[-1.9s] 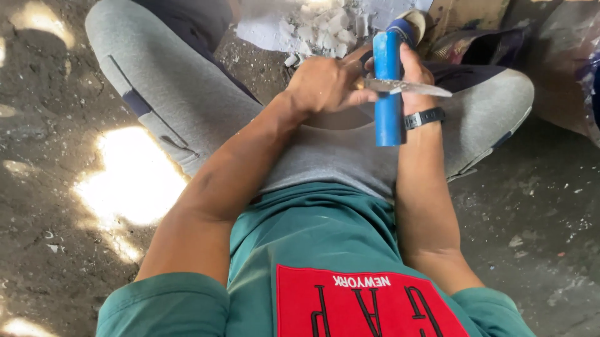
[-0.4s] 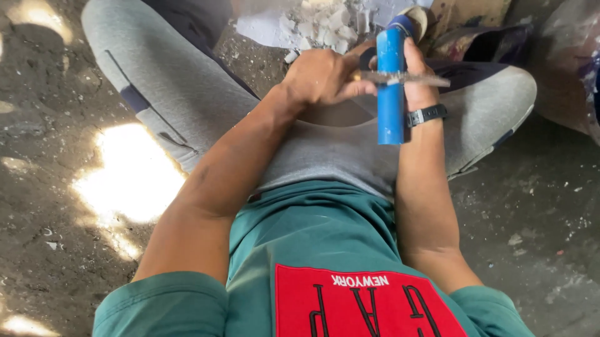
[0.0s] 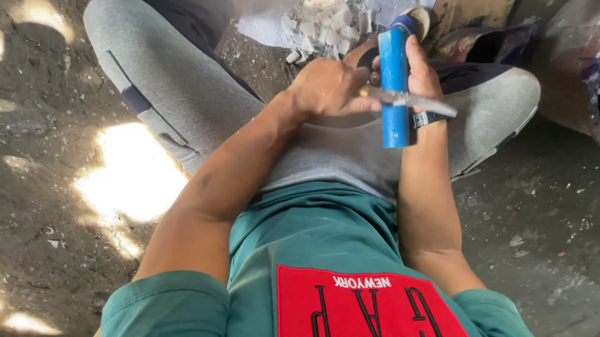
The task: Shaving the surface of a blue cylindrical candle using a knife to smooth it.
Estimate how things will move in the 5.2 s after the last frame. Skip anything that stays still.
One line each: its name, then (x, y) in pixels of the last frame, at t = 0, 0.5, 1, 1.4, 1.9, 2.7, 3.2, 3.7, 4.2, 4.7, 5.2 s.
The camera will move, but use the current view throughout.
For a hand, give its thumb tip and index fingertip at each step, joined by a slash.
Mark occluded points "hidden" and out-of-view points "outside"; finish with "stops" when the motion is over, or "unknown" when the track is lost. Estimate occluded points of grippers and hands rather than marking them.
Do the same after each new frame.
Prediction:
knife with wooden handle: (394, 97) (383, 49) (371, 39) (368, 36) (386, 76) (387, 91) (371, 42) (376, 47) (388, 80) (367, 35) (381, 62)
left hand: (373, 111)/(356, 92) (371, 66)/(341, 62) (364, 54)/(332, 53) (362, 50)/(329, 53) (372, 93)/(354, 74) (371, 104)/(347, 87) (366, 58)/(337, 55) (363, 67)/(335, 55) (375, 97)/(370, 48) (359, 49)/(324, 46) (368, 77)/(343, 58)

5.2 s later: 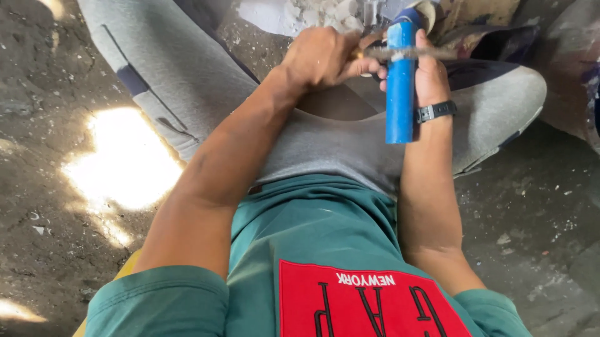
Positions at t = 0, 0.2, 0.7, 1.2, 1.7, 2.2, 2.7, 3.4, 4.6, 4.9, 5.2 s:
knife with wooden handle: (392, 54) (381, 27) (396, 70) (374, 26) (394, 56) (398, 78) (388, 37) (397, 61) (390, 44) (396, 68) (394, 69)
left hand: (378, 69)/(352, 48) (373, 41)/(337, 36) (380, 90)/(382, 33) (373, 39)/(336, 46) (379, 73)/(352, 53) (383, 93)/(356, 65) (384, 53)/(347, 45) (383, 79)/(384, 29) (379, 62)/(355, 42) (383, 87)/(388, 30) (380, 90)/(385, 31)
right hand: (422, 30)/(385, 41) (421, 29)/(385, 49) (423, 34)/(390, 43) (420, 32)/(384, 52) (426, 33)/(391, 49) (426, 30)/(389, 36) (420, 33)/(390, 50) (425, 29)/(391, 36) (424, 28)/(388, 45) (431, 30)/(391, 29) (428, 34)/(389, 31)

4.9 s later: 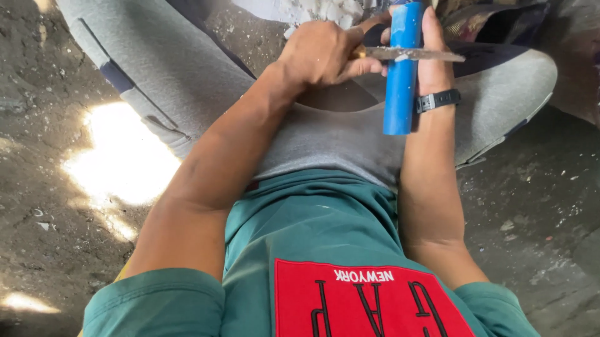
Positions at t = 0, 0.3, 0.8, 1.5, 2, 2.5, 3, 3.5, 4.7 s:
knife with wooden handle: (396, 53) (393, 55) (400, 60) (401, 57) (376, 14) (387, 14) (401, 49) (397, 75) (389, 25)
left hand: (382, 74)/(386, 12) (379, 77)/(383, 12) (384, 76)/(350, 60) (385, 77)/(362, 51) (374, 30)/(330, 38) (373, 41)/(340, 30) (380, 73)/(355, 49) (382, 91)/(355, 64) (377, 44)/(350, 29)
right hand: (432, 10)/(390, 10) (430, 15)/(388, 12) (429, 11)/(392, 14) (436, 11)/(387, 19) (430, 6)/(384, 20) (436, 4)/(393, 26) (423, 12)/(385, 15) (423, 6)/(382, 8) (426, 9)/(385, 33)

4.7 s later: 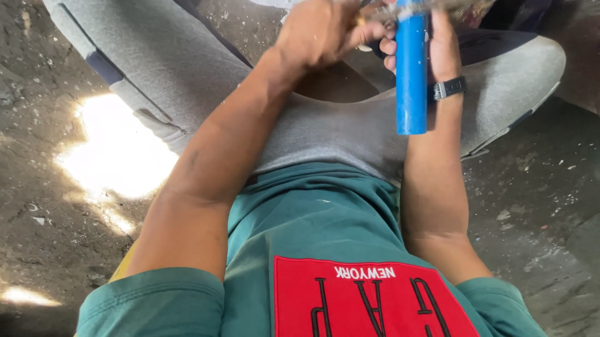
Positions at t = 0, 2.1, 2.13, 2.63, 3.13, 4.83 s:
knife with wooden handle: (394, 13) outside outside outside outside outside
left hand: (382, 34)/(354, 17) outside/(328, 15) outside/(329, 15) outside/(335, 9) outside/(341, 3) (360, 0)/(341, 16)
right hand: outside/(389, 21) outside outside outside unknown

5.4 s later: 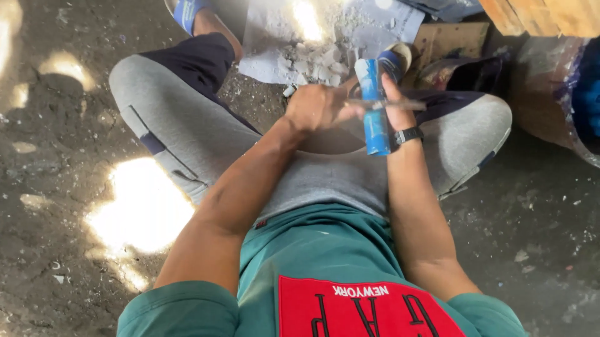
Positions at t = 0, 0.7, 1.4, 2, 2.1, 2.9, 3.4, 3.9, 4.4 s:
knife with wooden handle: (373, 104) (369, 90) (361, 73) (353, 60) (360, 68) (372, 99) (353, 69) (356, 71) (373, 101)
left hand: (356, 107)/(350, 78) (350, 96)/(329, 90) (350, 86)/(324, 90) (341, 74)/(319, 84) (348, 76)/(332, 80) (352, 91)/(355, 86) (350, 83)/(320, 87) (347, 84)/(330, 86) (355, 104)/(333, 97)

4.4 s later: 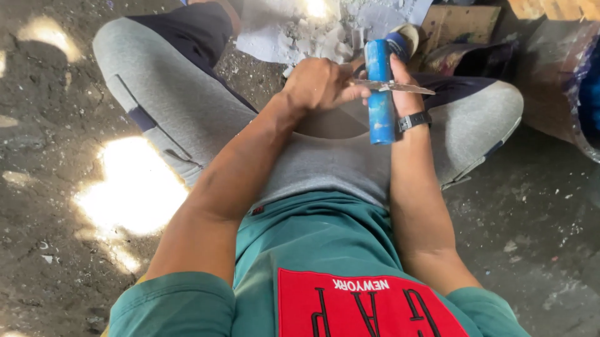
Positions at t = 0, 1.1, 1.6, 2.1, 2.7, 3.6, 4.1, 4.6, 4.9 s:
knife with wooden handle: (379, 85) (373, 71) (375, 68) (361, 50) (376, 76) (361, 51) (365, 60) (374, 72) (373, 78)
left hand: (360, 88)/(337, 80) (360, 81)/(339, 70) (359, 83)/(329, 78) (353, 65)/(322, 66) (364, 82)/(337, 67) (354, 66)/(321, 68) (354, 75)/(329, 64) (360, 82)/(329, 77) (360, 86)/(332, 79)

